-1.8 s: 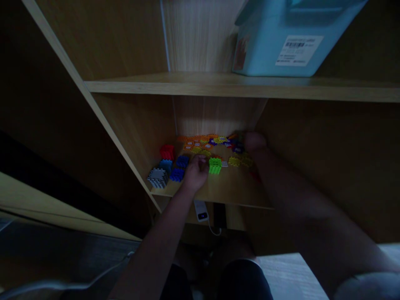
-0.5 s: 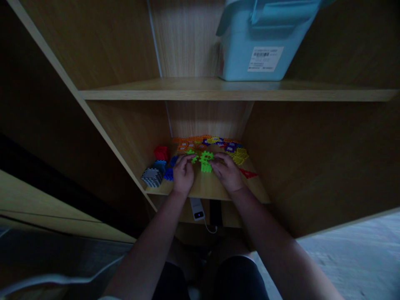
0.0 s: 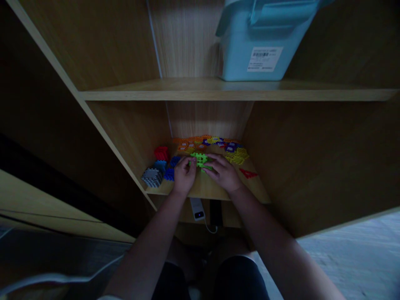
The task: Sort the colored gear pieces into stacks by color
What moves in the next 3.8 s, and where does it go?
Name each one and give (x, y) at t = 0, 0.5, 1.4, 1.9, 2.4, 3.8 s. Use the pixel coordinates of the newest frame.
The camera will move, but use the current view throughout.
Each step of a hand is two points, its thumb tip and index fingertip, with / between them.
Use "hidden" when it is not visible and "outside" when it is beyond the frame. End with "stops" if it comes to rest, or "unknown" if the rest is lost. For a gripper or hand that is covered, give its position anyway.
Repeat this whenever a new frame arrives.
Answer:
green gear piece: (196, 157) (190, 155) (194, 155) (202, 154) (205, 157) (207, 159)
left hand: (195, 159)/(197, 163) (189, 157)/(192, 154) (189, 161)/(195, 153) (200, 164)/(205, 155) (205, 169)/(204, 155) (200, 165)/(198, 156)
right hand: (204, 170)/(202, 167) (212, 163)/(216, 154) (210, 164)/(212, 156) (210, 162)/(205, 158) (210, 162)/(207, 159) (211, 164)/(211, 157)

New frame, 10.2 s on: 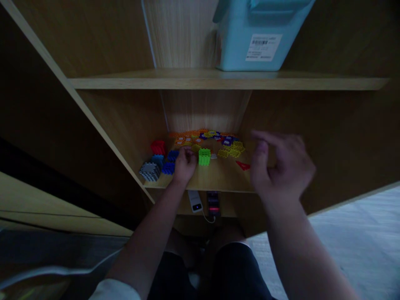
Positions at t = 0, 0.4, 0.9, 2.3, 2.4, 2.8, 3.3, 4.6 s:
green gear piece: hidden hidden hidden hidden hidden (194, 132) (195, 130) (204, 146)
left hand: (193, 155)/(192, 149) (191, 156)/(192, 151) (190, 157)/(195, 155) (192, 157)/(195, 155) (192, 157)/(195, 155) (192, 158)/(195, 155) (192, 158)/(195, 155) (202, 156)/(199, 147)
right hand: (251, 144)/(243, 132) (226, 135)/(218, 131) (205, 143)/(200, 138) unknown

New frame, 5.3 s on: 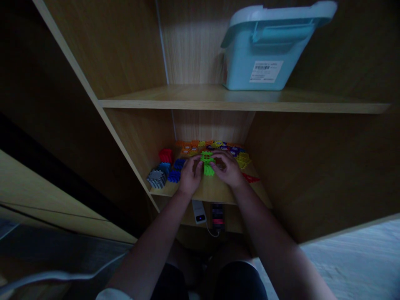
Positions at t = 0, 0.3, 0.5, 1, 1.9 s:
right hand: (212, 163)/(211, 158) (214, 165)/(215, 159) (214, 165)/(215, 159) (214, 167)/(214, 160) (212, 175)/(213, 157)

